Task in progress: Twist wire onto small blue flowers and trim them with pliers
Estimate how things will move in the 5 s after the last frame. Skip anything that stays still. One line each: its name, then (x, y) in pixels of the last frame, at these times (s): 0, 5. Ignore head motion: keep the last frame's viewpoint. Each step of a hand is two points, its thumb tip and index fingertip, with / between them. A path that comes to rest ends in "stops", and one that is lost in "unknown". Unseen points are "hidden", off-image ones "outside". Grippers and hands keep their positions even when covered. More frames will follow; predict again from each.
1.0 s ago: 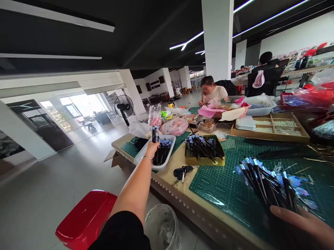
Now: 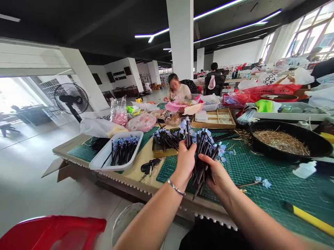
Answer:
left hand: (194, 144)/(191, 142) (127, 136)/(125, 136)

